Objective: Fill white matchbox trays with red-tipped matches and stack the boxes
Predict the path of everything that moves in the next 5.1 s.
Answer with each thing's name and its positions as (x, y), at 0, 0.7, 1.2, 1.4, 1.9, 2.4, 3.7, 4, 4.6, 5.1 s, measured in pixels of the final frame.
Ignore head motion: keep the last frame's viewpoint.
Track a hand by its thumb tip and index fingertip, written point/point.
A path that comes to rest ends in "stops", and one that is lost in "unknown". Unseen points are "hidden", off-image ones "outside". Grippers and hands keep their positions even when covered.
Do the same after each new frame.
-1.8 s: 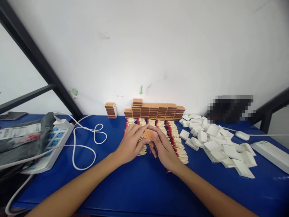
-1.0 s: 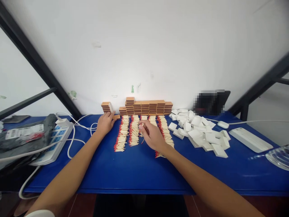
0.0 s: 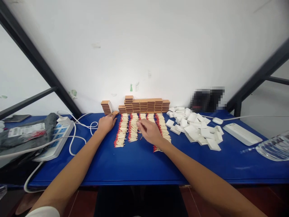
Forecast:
white matchbox tray: hidden hidden hidden hidden hidden hidden (155, 113) (141, 127) (138, 121) (134, 120)
left hand: (116, 118)/(116, 114) (114, 116)/(117, 113) (117, 117)/(117, 117) (117, 118)/(117, 117) (119, 117)/(120, 112) (118, 115)/(118, 113) (133, 125)/(133, 120) (140, 132)/(139, 124) (135, 126)/(134, 121) (132, 123)/(131, 118)
right hand: (138, 123)/(138, 128) (138, 123)/(140, 129) (139, 123)/(141, 128) (141, 121)/(142, 126) (140, 123)/(141, 128) (146, 118)/(148, 122) (160, 113)/(162, 115) (146, 123)/(149, 127) (145, 123)/(148, 126) (144, 132)/(146, 133)

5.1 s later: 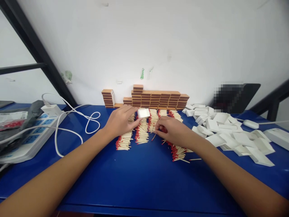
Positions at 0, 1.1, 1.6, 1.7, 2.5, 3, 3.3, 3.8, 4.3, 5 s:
white matchbox tray: (144, 113) (151, 120) (148, 115) (147, 115) (147, 116) (149, 118) (151, 120) (151, 122) (152, 123) (149, 119)
small bunch of red-tipped matches: hidden hidden hidden hidden (155, 129) (154, 118) (152, 121) (152, 123) (152, 123) hidden
left hand: (141, 117)/(139, 110) (148, 126)/(147, 117) (145, 122)/(144, 112) (144, 121)/(142, 111) (145, 123)/(142, 114) (146, 124)/(144, 115) (148, 127)/(147, 117) (149, 128)/(148, 118) (150, 128)/(149, 119) (147, 124)/(144, 115)
right hand: (155, 130)/(158, 132) (156, 120)/(158, 123) (160, 118)/(161, 120) (160, 121)/(161, 124) (158, 130)/(161, 133) (157, 120)/(161, 122) (156, 122)/(159, 124) (156, 123)/(159, 126) (155, 120)/(156, 123) (163, 129)/(166, 133)

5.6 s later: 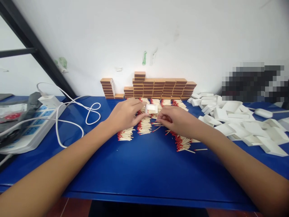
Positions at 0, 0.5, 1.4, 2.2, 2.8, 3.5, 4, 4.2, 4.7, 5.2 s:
white matchbox tray: (152, 109) (151, 110) (155, 114) (148, 102) (148, 104) (150, 105) (148, 104) (148, 102) (149, 104) (150, 105)
small bunch of red-tipped matches: (156, 124) (156, 125) (156, 114) hidden hidden hidden hidden hidden hidden hidden
left hand: (149, 115)/(146, 106) (149, 115)/(146, 107) (153, 120)/(150, 110) (147, 108)/(142, 102) (148, 109)/(142, 105) (149, 110)/(143, 104) (148, 109)/(142, 103) (148, 109)/(142, 104) (148, 111)/(143, 105) (149, 111)/(143, 106)
right hand: (158, 121)/(161, 124) (161, 122)/(162, 126) (161, 112)/(163, 114) (164, 124)/(164, 124) (161, 120)/(163, 123) (159, 122)/(161, 126) (159, 138)/(158, 140) (160, 124)/(160, 126) (159, 127)/(163, 130) (160, 126)/(164, 129)

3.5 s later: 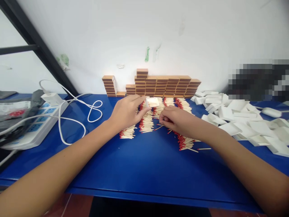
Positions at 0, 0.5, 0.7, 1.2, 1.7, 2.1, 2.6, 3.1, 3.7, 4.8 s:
red-tipped match: (158, 128) (158, 128) (158, 128) (160, 125) (160, 126) (161, 122) (161, 121) (160, 123) (160, 122) hidden
left hand: (151, 108)/(146, 102) (150, 107)/(144, 101) (150, 107)/(144, 102) (150, 109)/(145, 103) (151, 110)/(146, 104) (152, 110)/(146, 103) (151, 110)/(146, 104) (151, 110)/(146, 105) (151, 110)/(145, 104) (152, 113)/(146, 108)
right hand: (161, 121)/(163, 124) (161, 136)/(161, 139) (162, 122)/(163, 125) (161, 125)/(165, 129) (162, 124)/(166, 127) (163, 118)/(165, 121) (165, 118)/(167, 123) (164, 120)/(167, 124) (165, 120)/(168, 124) (164, 114)/(169, 118)

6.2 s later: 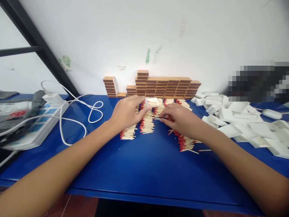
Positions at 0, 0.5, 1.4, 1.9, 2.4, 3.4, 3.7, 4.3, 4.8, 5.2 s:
white matchbox tray: (152, 102) (153, 102) (153, 104) (153, 104) (153, 105) (153, 106) (152, 106) (158, 111) (152, 101) (152, 102)
small bunch of red-tipped matches: (157, 119) (157, 119) (159, 119) (157, 119) (158, 119) (158, 124) (165, 117) (159, 112) hidden hidden
left hand: (153, 107)/(146, 103) (153, 109)/(147, 102) (152, 110)/(147, 105) (152, 110)/(148, 102) (152, 110)/(147, 104) (153, 111)/(147, 107) (152, 111)/(145, 108) (157, 116)/(153, 112) (154, 106)/(147, 106) (154, 106)/(146, 106)
right hand: (162, 118)/(162, 120) (161, 119)/(161, 122) (165, 117)/(167, 121) (160, 117)/(162, 121) (162, 119)/(164, 121) (161, 122)/(164, 125) (165, 115)/(170, 119) (162, 110)/(164, 113) (167, 106)/(167, 109) (162, 115)/(164, 116)

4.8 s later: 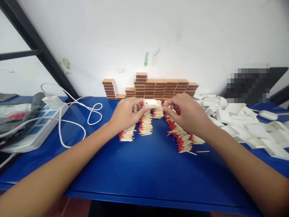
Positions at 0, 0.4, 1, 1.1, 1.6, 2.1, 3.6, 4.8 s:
white matchbox tray: (150, 104) (150, 104) (150, 105) (150, 104) (153, 110) (156, 113) (158, 113) (157, 111)
left hand: (152, 109)/(146, 109) (152, 109)/(145, 109) (150, 110)/(144, 106) (150, 110)/(143, 106) (150, 115)/(146, 109) (155, 119)/(151, 111) (156, 118)/(152, 112) (155, 117)/(153, 109)
right hand: (164, 108)/(165, 111) (160, 117)/(162, 118) (162, 113)/(166, 116) (162, 113)/(165, 116) (161, 112)/(164, 114) (161, 109)/(164, 111) stops

